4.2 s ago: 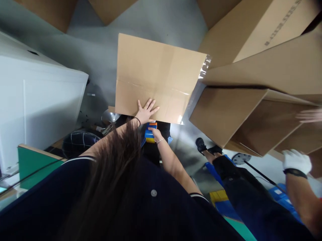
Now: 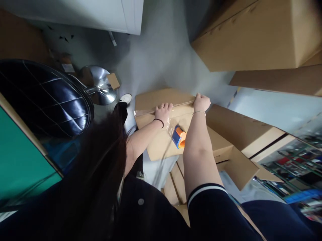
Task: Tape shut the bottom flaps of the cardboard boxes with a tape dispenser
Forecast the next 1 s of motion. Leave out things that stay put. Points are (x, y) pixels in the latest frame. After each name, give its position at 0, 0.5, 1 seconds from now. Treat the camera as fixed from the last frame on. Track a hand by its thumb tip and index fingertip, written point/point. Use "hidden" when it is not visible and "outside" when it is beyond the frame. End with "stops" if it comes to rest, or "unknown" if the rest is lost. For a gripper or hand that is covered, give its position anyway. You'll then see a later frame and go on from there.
left hand: (168, 116)/(171, 105) (138, 123)/(134, 111) (134, 121)/(135, 111)
right hand: (199, 94)/(196, 100) (145, 113)/(150, 109) (138, 110)/(144, 100)

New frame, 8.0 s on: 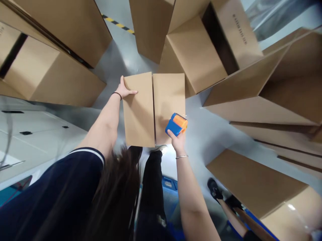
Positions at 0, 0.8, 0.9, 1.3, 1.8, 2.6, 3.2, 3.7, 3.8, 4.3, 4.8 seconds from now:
blue and orange tape dispenser: (177, 125) (167, 142) (155, 141) (155, 141) (153, 139) (151, 135) (172, 161) (182, 175) (181, 175) (179, 171) (188, 169)
brown cardboard box: (154, 109) (159, 132) (159, 132) (157, 131) (157, 131) (157, 131) (159, 130) (164, 128) (164, 129) (167, 135) (161, 132)
left hand: (138, 93)/(122, 77) (141, 140)/(149, 125) (142, 139)/(149, 126) (149, 131)/(148, 133) (133, 106)/(133, 107) (139, 110)/(141, 114) (136, 128)/(148, 111) (150, 150)/(157, 137) (160, 161)/(165, 149) (169, 169)/(173, 159) (164, 166)/(166, 167)
right hand: (169, 129)/(171, 127) (165, 153)/(162, 147) (155, 151)/(153, 146) (155, 150)/(154, 146) (153, 146)/(154, 144) (149, 139)/(150, 138) (173, 168)/(171, 165) (183, 180)/(182, 178) (183, 180)/(181, 177) (180, 177)/(178, 173) (183, 172)/(185, 173)

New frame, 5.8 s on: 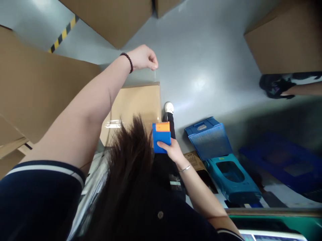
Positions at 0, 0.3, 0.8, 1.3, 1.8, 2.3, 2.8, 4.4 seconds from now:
blue and orange tape dispenser: (162, 137) (160, 132) (161, 132) (154, 117) (153, 152) (155, 135) (176, 144) (123, 118)
brown cardboard box: (132, 112) (132, 112) (123, 110) (114, 97) (115, 93) (117, 97) hidden (131, 108)
left hand: (155, 68)/(155, 68) (157, 76)/(156, 72) (157, 78)/(150, 76) (141, 123)/(141, 108) (141, 128)/(141, 104) (144, 128)/(140, 103) unknown
right hand: (159, 143)/(160, 143) (156, 137)/(158, 138) (156, 136)/(157, 136) (149, 120)/(150, 118) (151, 155)/(152, 153) (149, 132)/(150, 132) (170, 151)/(173, 150) (118, 120)/(122, 118)

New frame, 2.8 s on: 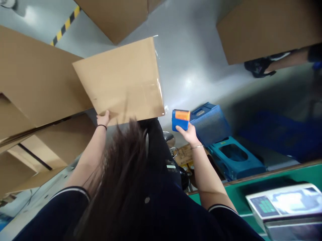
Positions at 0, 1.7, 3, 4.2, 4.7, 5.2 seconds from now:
blue and orange tape dispenser: (181, 120) (128, 100) (127, 99) (127, 97) (132, 110) (144, 138)
brown cardboard box: hidden (133, 92) (126, 89) hidden (131, 89) (128, 85)
right hand: (176, 127)/(178, 128) (122, 101)/(126, 102) (123, 100)/(125, 101) (122, 97)/(125, 98) (128, 112)/(130, 111) (142, 139)/(143, 139)

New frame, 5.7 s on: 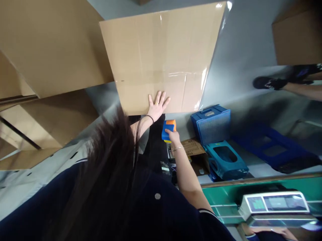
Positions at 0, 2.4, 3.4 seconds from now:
blue and orange tape dispenser: (169, 131) outside (151, 69)
brown cardboard box: (161, 62) (145, 85) (133, 93)
left hand: (161, 111)/(169, 99) (122, 114)/(123, 115) (140, 88)/(125, 78)
right hand: (167, 131)/(169, 134) (117, 12)/outside (113, 32)/(122, 28)

